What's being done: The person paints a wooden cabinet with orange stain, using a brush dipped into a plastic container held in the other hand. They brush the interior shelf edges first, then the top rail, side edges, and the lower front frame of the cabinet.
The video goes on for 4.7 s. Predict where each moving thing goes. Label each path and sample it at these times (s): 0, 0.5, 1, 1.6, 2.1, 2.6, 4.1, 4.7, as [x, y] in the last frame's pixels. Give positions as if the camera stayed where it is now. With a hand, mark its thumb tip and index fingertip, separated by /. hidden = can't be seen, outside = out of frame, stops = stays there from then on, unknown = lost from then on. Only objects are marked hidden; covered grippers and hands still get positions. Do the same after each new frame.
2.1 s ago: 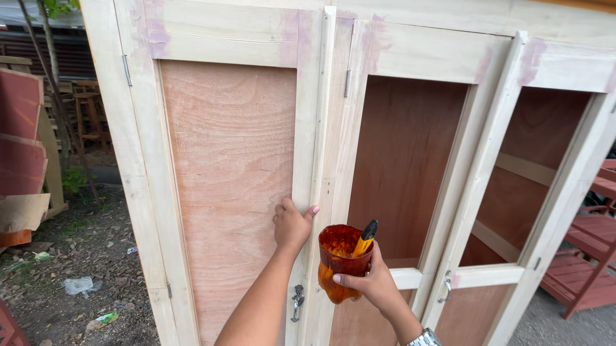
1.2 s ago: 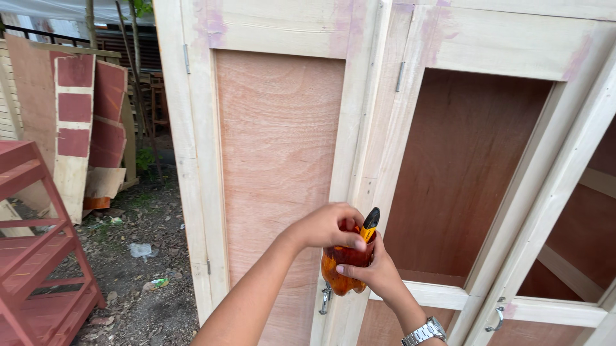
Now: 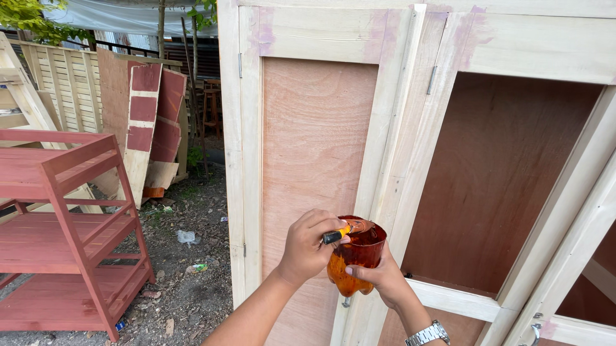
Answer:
cut plastic bottle stain container: [356, 257] [349, 259] [328, 244] [311, 168] [320, 136] [386, 91] [364, 102] [339, 104]
cloth-wrapped brush with yellow and black handle: [346, 231] [328, 222] [295, 214] [249, 111] [243, 83] [246, 28] outside outside
left hand: [349, 238]/[343, 228] [334, 218]/[327, 226] [291, 206]/[288, 208] [239, 105]/[238, 103] [235, 77]/[235, 76] [240, 26]/[234, 25] outside outside
right hand: [348, 269]/[361, 234] [341, 278]/[362, 233] [317, 259]/[338, 218] [300, 171]/[324, 152] [306, 137]/[338, 115] [377, 86]/[399, 71] [361, 96]/[376, 83] [332, 96]/[353, 85]

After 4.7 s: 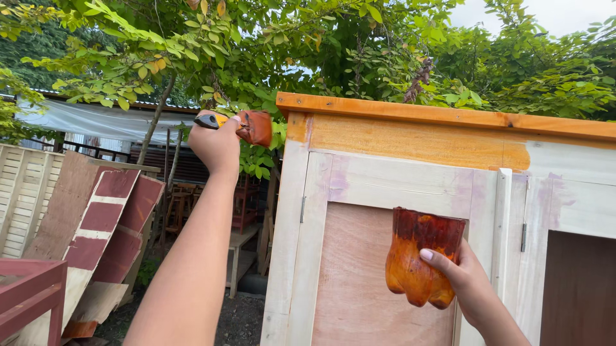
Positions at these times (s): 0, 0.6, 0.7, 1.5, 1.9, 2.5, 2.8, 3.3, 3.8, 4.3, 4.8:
cut plastic bottle stain container: [424, 257] [459, 274] [481, 277] outside [520, 275] [443, 269] [483, 280] [458, 282] [388, 286] [383, 328] [355, 338]
cloth-wrapped brush with yellow and black handle: [235, 124] [295, 126] [310, 131] [512, 133] [402, 136] [274, 131] [290, 118] [332, 145] [303, 129] [304, 150] [296, 211]
left hand: [236, 114]/[226, 120] [304, 125]/[295, 127] [318, 132]/[312, 130] [515, 131]/[509, 136] [403, 129]/[388, 135] [276, 122]/[261, 126] [291, 117]/[291, 116] [333, 156]/[327, 147] [304, 136]/[299, 128] [310, 160]/[299, 156] [302, 226]/[298, 218]
right hand: [424, 250]/[429, 233] [464, 269]/[462, 251] [488, 274]/[482, 257] outside/[612, 277] [537, 275]/[513, 247] [449, 267]/[444, 247] [489, 277]/[482, 256] [464, 281]/[460, 253] [391, 284]/[396, 263] [383, 322]/[393, 299] [353, 341]/[366, 311]

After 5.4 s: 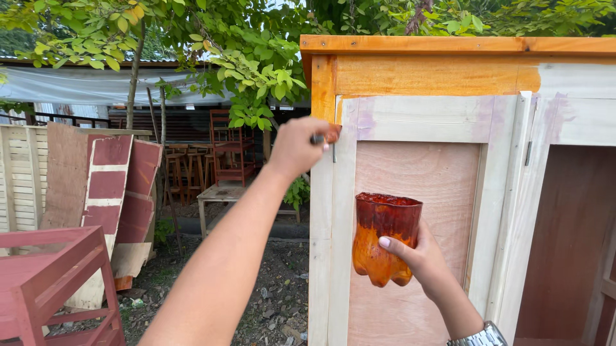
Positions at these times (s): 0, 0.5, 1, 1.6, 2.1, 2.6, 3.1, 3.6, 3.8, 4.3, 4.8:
cut plastic bottle stain container: [385, 238] [392, 249] [381, 268] [393, 256] [392, 261] [411, 241] [385, 241] [381, 252] [389, 254] [379, 260] [367, 276]
cloth-wrapped brush with yellow and black handle: [325, 136] [320, 135] [323, 191] [311, 130] [314, 189] [301, 79] [305, 140] [307, 237] [309, 218] [299, 176] [309, 227]
left hand: [328, 146]/[328, 136] [322, 150]/[326, 147] [322, 208]/[330, 207] [318, 124]/[310, 129] [313, 186]/[305, 185] [302, 76]/[294, 79] [304, 139]/[298, 144] [306, 238]/[300, 237] [311, 219]/[307, 216] [299, 179]/[294, 179] [307, 229]/[306, 223]
right hand: [384, 239]/[396, 217] [389, 247]/[399, 225] [378, 268]/[387, 244] [391, 258]/[401, 235] [391, 262]/[400, 237] [411, 243]/[418, 221] [385, 242]/[390, 222] [378, 254]/[386, 229] [388, 256]/[397, 233] [376, 262]/[386, 238] [363, 279]/[374, 250]

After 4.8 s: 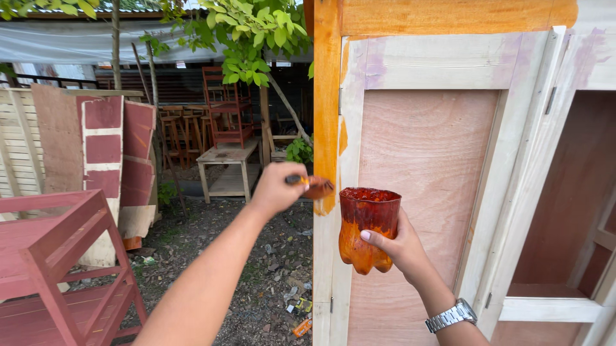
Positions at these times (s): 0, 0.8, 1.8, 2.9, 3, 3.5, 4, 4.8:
cut plastic bottle stain container: [368, 230] [389, 258] [390, 309] [374, 330] [368, 340] outside outside outside
cloth-wrapped brush with yellow and black handle: [308, 184] [325, 250] [331, 267] [318, 298] [318, 299] [315, 318] [322, 330] [304, 294]
left hand: [307, 185]/[305, 179] [325, 252]/[326, 247] [330, 271]/[335, 265] [317, 305]/[314, 301] [316, 304]/[312, 302] [314, 320]/[309, 322] [326, 326]/[316, 328] [307, 294]/[301, 294]
right hand: [364, 233]/[376, 205] [382, 266]/[400, 234] [383, 320]/[400, 286] [369, 345]/[383, 313] outside/[378, 318] outside/[368, 342] outside outside/[375, 342]

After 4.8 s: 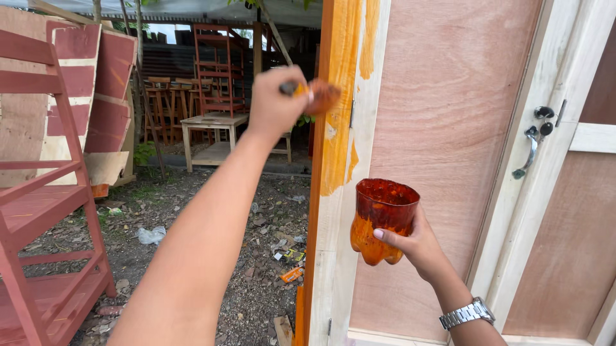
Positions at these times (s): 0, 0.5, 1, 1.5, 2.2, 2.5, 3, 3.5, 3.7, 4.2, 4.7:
cut plastic bottle stain container: [383, 221] [369, 222] [391, 218] [383, 235] [390, 233] [411, 232] [392, 240] [368, 267] [372, 276] [376, 287] [361, 329]
cloth-wrapped brush with yellow and black handle: [308, 93] [312, 129] [332, 130] [322, 217] [319, 183] [314, 102] [307, 137] [312, 227] [317, 248] [320, 215] [321, 282]
left hand: [311, 95]/[303, 93] [313, 132]/[308, 127] [333, 146]/[338, 144] [322, 231]/[328, 223] [320, 176]/[313, 173] [316, 101]/[305, 101] [306, 138]/[297, 140] [309, 232]/[303, 230] [315, 253]/[310, 248] [320, 215]/[318, 207] [316, 287]/[321, 286]
right hand: [377, 232]/[394, 198] [364, 232]/[380, 202] [383, 228]/[404, 197] [377, 245]/[396, 215] [383, 243]/[403, 213] [403, 243]/[425, 213] [385, 249]/[405, 220] [363, 275]/[379, 246] [365, 285]/[382, 253] [370, 295]/[387, 264] [355, 340]/[371, 309]

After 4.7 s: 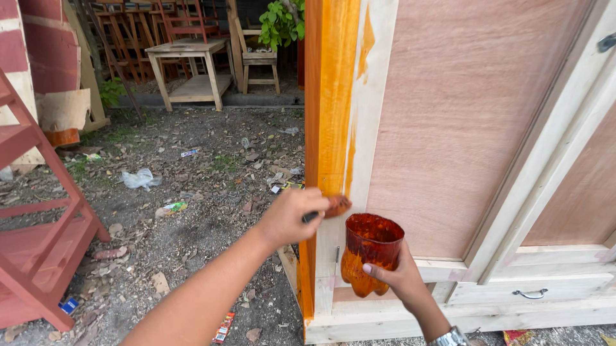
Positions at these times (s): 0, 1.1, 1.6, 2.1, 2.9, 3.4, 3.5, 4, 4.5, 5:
cut plastic bottle stain container: [371, 254] [374, 274] [373, 303] [380, 319] [365, 314] [375, 315] [374, 317] [376, 320] [379, 328] [376, 330]
cloth-wrapped brush with yellow and black handle: [324, 210] [320, 180] [307, 260] [316, 272] [322, 278] [320, 299] [321, 286] [326, 285] [319, 312] [311, 308]
left hand: [319, 215]/[325, 213] [318, 184]/[316, 180] [303, 266]/[298, 265] [315, 279]/[310, 279] [325, 289]/[320, 287] [324, 308]/[320, 308] [328, 301]/[324, 304] [331, 298]/[328, 303] [322, 326]/[320, 325] [310, 320]/[309, 318]
right hand: [365, 265]/[380, 233] [370, 289]/[384, 256] [370, 320]/[383, 286] [377, 334]/[391, 298] [360, 331]/[374, 295] [371, 331]/[386, 297] [370, 332]/[385, 299] [371, 335]/[386, 301] [374, 344]/[389, 308] outside/[386, 310]

